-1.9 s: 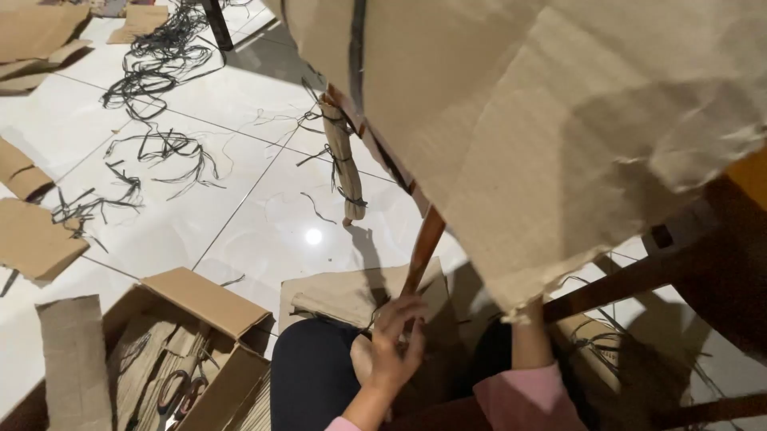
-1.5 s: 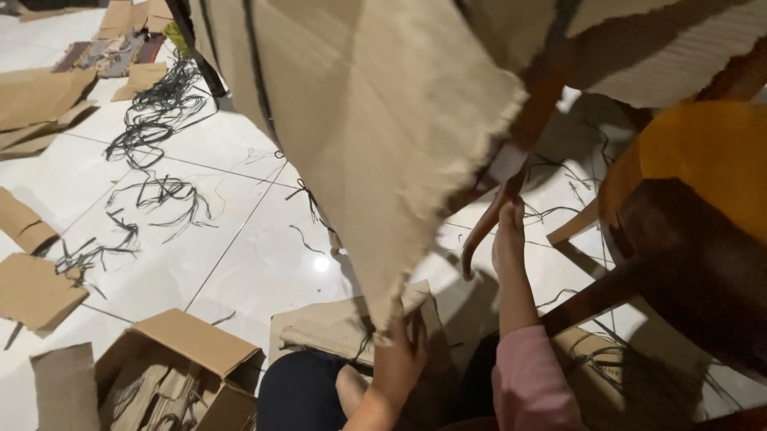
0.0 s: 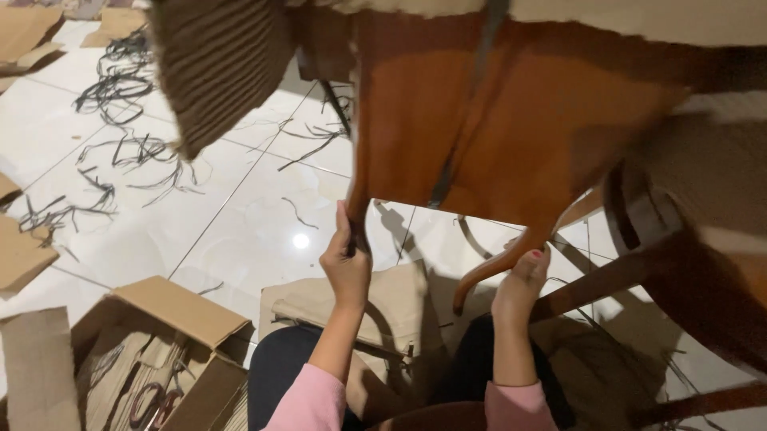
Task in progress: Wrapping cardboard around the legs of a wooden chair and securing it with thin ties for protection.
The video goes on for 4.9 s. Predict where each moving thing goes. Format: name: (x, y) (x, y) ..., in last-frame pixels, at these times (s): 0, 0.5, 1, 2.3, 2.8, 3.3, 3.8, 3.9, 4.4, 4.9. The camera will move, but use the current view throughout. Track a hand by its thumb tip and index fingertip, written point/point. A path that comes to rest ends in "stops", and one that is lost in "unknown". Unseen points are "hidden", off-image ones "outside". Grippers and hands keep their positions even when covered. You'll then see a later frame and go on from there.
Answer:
wooden chair: (491, 108) (516, 123) (512, 138) (502, 142) stops
rolled cardboard sleeve: (321, 317) (321, 317) (321, 317) (326, 299) (299, 300) (319, 299) (323, 308) (322, 300) (306, 242) (303, 222)
thin black tie: (372, 347) (372, 347) (372, 347) (333, 310) (330, 308) (325, 323) (374, 320) (374, 319) (369, 261) (396, 257)
left hand: (357, 230)/(341, 203) (360, 232)/(347, 202) (368, 232)/(356, 200) (377, 356)/(376, 356) (348, 308)/(341, 296) (357, 320)/(341, 285) (351, 305)/(361, 295) (346, 300)/(355, 292) (339, 253)/(314, 230) (356, 224)/(331, 201)
right hand: (541, 250)/(537, 234) (547, 267)/(541, 257) (549, 291)/(546, 279) (392, 324)/(392, 305) (381, 335)/(383, 318) (377, 292)/(371, 296) (359, 294)/(357, 276) (361, 296)/(364, 277) (361, 243)/(366, 245) (407, 252)/(397, 245)

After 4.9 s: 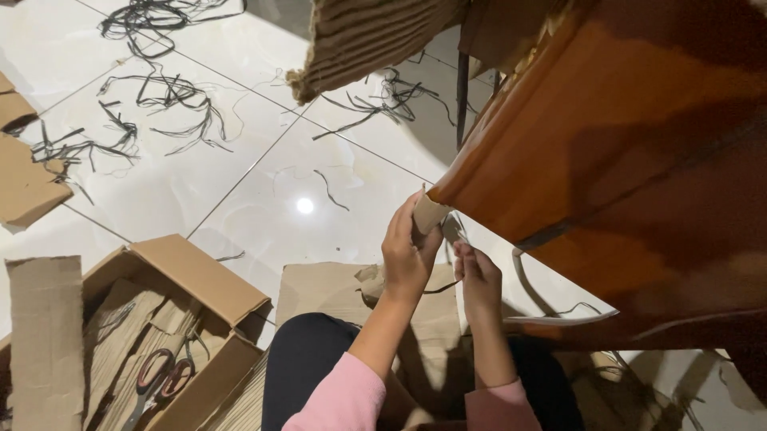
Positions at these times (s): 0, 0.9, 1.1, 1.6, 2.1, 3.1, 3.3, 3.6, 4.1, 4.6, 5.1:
rolled cardboard sleeve: (424, 221) (413, 243) (405, 244) (399, 221) (407, 231) (401, 219) (402, 219) (402, 214) (402, 226) stops
thin black tie: (455, 257) (456, 244) (447, 254) (426, 248) (428, 254) (403, 248) (390, 227) (403, 241) (425, 237) (423, 248) (408, 261)
left hand: (439, 221)/(421, 193) (425, 248)/(414, 213) (426, 241)/(413, 214) (420, 232)/(416, 202) (408, 230)/(418, 190) (402, 214)/(392, 195) (400, 217)/(396, 209) (404, 226)/(407, 230) (419, 236)/(421, 229) (422, 239)/(427, 244) (416, 246)/(419, 257)
right hand: (468, 255)/(457, 245) (459, 262)/(443, 248) (453, 247)/(457, 225) (425, 226)/(421, 214) (418, 228)/(417, 222) (397, 224)/(406, 215) (400, 225)/(408, 214) (413, 225)/(409, 226) (440, 265)/(428, 247) (433, 256)/(432, 239) (426, 245)/(421, 245)

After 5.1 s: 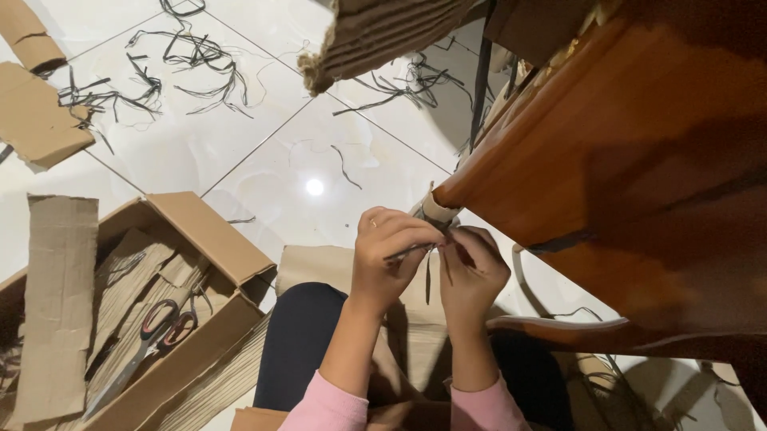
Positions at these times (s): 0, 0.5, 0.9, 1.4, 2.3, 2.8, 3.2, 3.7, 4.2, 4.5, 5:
thin black tie: (434, 243) (433, 235) (436, 234) (437, 224) (430, 210) (452, 219) (452, 221) (431, 192) (432, 195) (436, 203) (431, 202)
left hand: (439, 231)/(442, 242) (432, 229)/(438, 238) (442, 232)/(441, 241) (432, 215)/(427, 219) (423, 213)/(407, 203) (450, 217)/(439, 223) (438, 213)/(446, 218) (436, 201)/(429, 186) (430, 207)/(415, 192) (432, 213)/(405, 177) (432, 218)/(401, 184)
right hand: (447, 233)/(442, 232) (453, 238)/(464, 228) (451, 239)/(461, 219) (457, 244)/(453, 247) (472, 218)/(458, 220) (483, 237)/(467, 244) (426, 239)/(416, 248) (446, 215)/(439, 213) (453, 207)/(443, 206) (447, 215)/(444, 215) (441, 212)/(440, 213)

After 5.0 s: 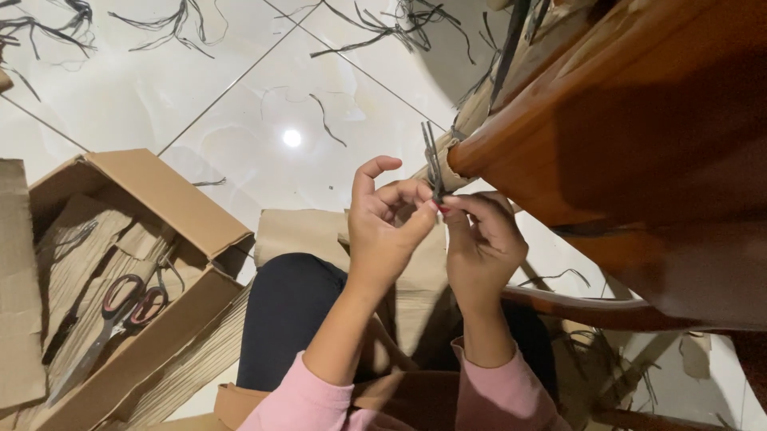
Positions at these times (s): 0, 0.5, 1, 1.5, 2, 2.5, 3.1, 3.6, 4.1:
left hand: (434, 207)/(398, 166) (405, 193)/(382, 179) (379, 336)/(378, 336) (392, 339)/(392, 342) (395, 349)/(396, 342) (414, 362)/(415, 341) (230, 344)/(233, 335) (242, 330)/(243, 318) (219, 394)/(219, 380)
right hand: (446, 202)/(446, 203) (475, 219)/(507, 202) (403, 366)/(394, 362) (381, 297)/(386, 287) (396, 271)/(395, 273) (441, 260)/(445, 266) (351, 288)/(346, 277) (161, 331)/(150, 327) (94, 327)/(78, 322)

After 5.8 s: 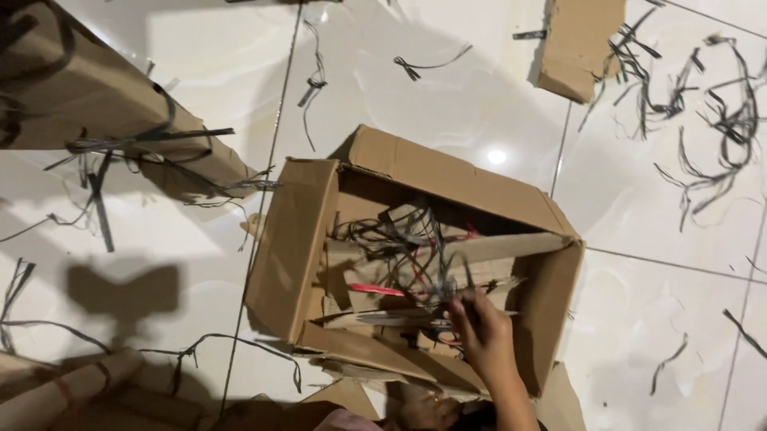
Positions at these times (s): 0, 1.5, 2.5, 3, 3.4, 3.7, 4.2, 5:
bundle of black and red ties: (407, 254) outside outside outside stops
left hand: (455, 416)/(459, 405) (471, 395)/(489, 409) outside outside outside outside outside outside
right hand: (454, 308)/(455, 302) outside outside outside outside outside outside outside

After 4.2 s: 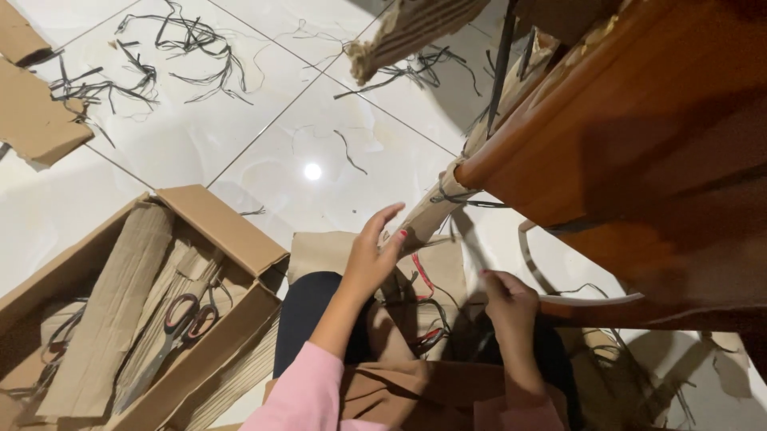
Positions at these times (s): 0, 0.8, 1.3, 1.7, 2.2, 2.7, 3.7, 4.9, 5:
thin black tie: (472, 249) (410, 184) (417, 198) (396, 203) (441, 227) (446, 243) (441, 243) (436, 240) (432, 237)
left hand: (406, 234)/(404, 207) (435, 227)/(421, 205) (437, 226)/(430, 199) (411, 198)/(422, 190) (436, 228)/(431, 232) (446, 231)/(444, 238) (438, 253)/(444, 261) (421, 248)/(424, 255) (404, 235)/(406, 246)
right hand: (486, 274)/(480, 274) (453, 207)/(448, 219) (427, 216)/(434, 204) (428, 215)/(433, 207) (455, 226)/(450, 223) (456, 256)/(448, 255) (433, 243)/(443, 229) (446, 240)/(450, 244) (450, 239)/(456, 245)

